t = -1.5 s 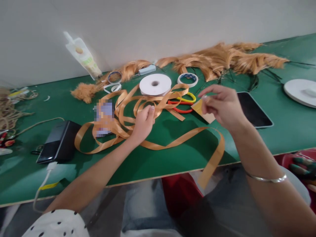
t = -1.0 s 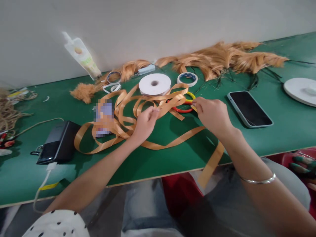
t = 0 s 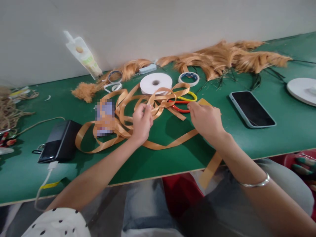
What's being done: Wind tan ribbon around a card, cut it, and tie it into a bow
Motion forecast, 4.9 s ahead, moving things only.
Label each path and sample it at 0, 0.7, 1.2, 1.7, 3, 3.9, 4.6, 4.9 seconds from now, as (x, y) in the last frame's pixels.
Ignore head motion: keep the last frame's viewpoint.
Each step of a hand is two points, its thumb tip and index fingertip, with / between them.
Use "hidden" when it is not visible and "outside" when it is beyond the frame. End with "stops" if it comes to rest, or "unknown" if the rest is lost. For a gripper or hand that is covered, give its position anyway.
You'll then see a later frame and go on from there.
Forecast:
tan satin ribbon: (152, 103) (159, 107) (156, 100) (153, 102) (153, 105) (158, 102) (158, 100) (152, 102)
left hand: (151, 103)/(151, 112) (163, 113)/(167, 111) (162, 112)/(162, 98) (159, 110)/(155, 94) (160, 113)/(154, 91) (162, 114)/(165, 102) (161, 114)/(163, 101) (156, 109)/(154, 93)
right hand: (193, 109)/(190, 111) (198, 106)/(194, 107) (197, 108)/(193, 109) (196, 110)/(193, 110) (198, 109)/(193, 107) (182, 119)/(176, 115) (184, 120)/(181, 121) (193, 115)/(190, 118)

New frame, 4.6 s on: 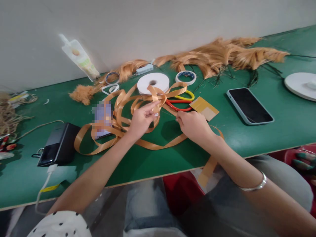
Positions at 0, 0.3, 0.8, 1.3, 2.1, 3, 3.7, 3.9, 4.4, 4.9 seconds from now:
tan satin ribbon: (155, 100) (149, 102) (151, 101) (142, 99) (141, 99) (155, 106) (155, 108) (155, 107) (154, 107) (147, 103)
left hand: (158, 113)/(159, 101) (153, 108)/(150, 93) (156, 110)/(154, 94) (146, 105)/(142, 89) (145, 104)/(140, 90) (165, 118)/(158, 123) (165, 118)/(158, 127) (160, 113)/(154, 123) (159, 111)/(156, 119) (150, 105)/(150, 116)
right hand: (181, 118)/(178, 120) (190, 114)/(187, 116) (200, 88)/(190, 93) (191, 101)/(186, 100) (189, 114)/(184, 110) (180, 101)/(175, 107) (191, 95)/(188, 98) (174, 116)/(170, 112) (185, 98)/(179, 101) (174, 122)/(167, 115)

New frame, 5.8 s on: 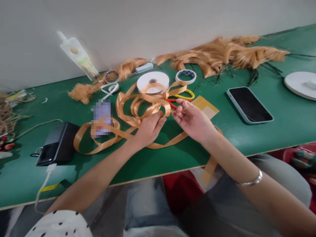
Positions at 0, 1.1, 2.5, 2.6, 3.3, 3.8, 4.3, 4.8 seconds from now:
tan satin ribbon: (156, 107) (151, 103) (156, 105) (156, 105) (157, 101) (157, 103) (156, 103) (152, 100)
left hand: (166, 118)/(161, 124) (155, 105)/(166, 110) (163, 111)/(167, 107) (164, 113)/(167, 109) (158, 106)/(165, 107) (162, 110)/(164, 116) (168, 120)/(167, 115) (152, 102)/(157, 110)
right hand: (182, 102)/(178, 101) (185, 100)/(180, 102) (192, 96)/(186, 98) (195, 92)/(192, 94) (191, 107)/(186, 103) (202, 89)/(202, 88) (199, 101)/(193, 100) (202, 98)/(197, 99)

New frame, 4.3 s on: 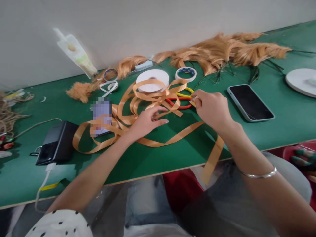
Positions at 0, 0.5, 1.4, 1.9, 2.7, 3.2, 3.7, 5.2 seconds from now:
tan satin ribbon: (156, 101) (152, 98) (155, 100) (152, 99) (154, 102) (153, 100) (150, 98) (144, 94)
left hand: (168, 118)/(167, 113) (151, 100)/(157, 109) (155, 103)/(160, 110) (150, 99)/(155, 107) (163, 110)/(161, 106) (157, 104)/(158, 115) (150, 99)/(151, 109) (145, 96)/(148, 106)
right hand: (199, 99)/(193, 98) (203, 96)/(197, 97) (203, 84)/(202, 92) (198, 89)/(201, 95) (201, 91)/(194, 92) (216, 84)/(216, 79) unknown

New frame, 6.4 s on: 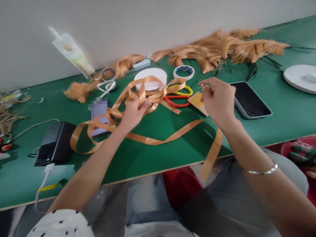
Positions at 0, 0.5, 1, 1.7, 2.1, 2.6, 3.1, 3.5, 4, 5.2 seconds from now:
tan satin ribbon: (142, 95) (145, 96) (141, 93) (140, 92) (141, 94) (144, 96) (133, 89) (130, 87) (125, 87) (129, 93)
left hand: (149, 100)/(150, 106) (146, 100)/(148, 110) (143, 97)/(144, 108) (142, 97)/(144, 106) (144, 98)/(144, 108) (152, 104)/(145, 111) (136, 92)/(142, 103) (132, 89)/(141, 100) (125, 86)/(136, 96) (122, 84)/(134, 91)
right hand: (205, 87)/(196, 87) (205, 83)/(198, 79) (208, 91)/(199, 89) (191, 108)/(180, 101) (217, 85)/(206, 80) (214, 81)/(212, 80) (213, 88)/(205, 87) (216, 85)/(204, 84) (216, 85)/(204, 83) (209, 87)/(201, 86)

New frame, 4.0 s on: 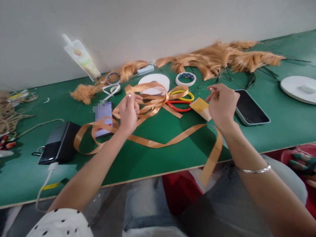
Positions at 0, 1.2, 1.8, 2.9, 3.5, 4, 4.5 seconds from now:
tan satin ribbon: (131, 92) (134, 97) (133, 97) (140, 98) (146, 100) (138, 96) (136, 96)
thin thread: hidden hidden hidden hidden (170, 117) (160, 121) (158, 124)
left hand: (131, 91)/(140, 100) (129, 89)/(139, 96) (120, 90)/(132, 96) (150, 97)/(153, 105) (157, 104)/(157, 110) (145, 97)/(147, 105) (141, 95)/(145, 104)
right hand: (216, 92)/(205, 90) (209, 94)/(201, 93) (209, 93)/(200, 93) (210, 84)/(196, 86) (189, 117)/(182, 118) (175, 129)/(172, 136) (174, 133)/(173, 139)

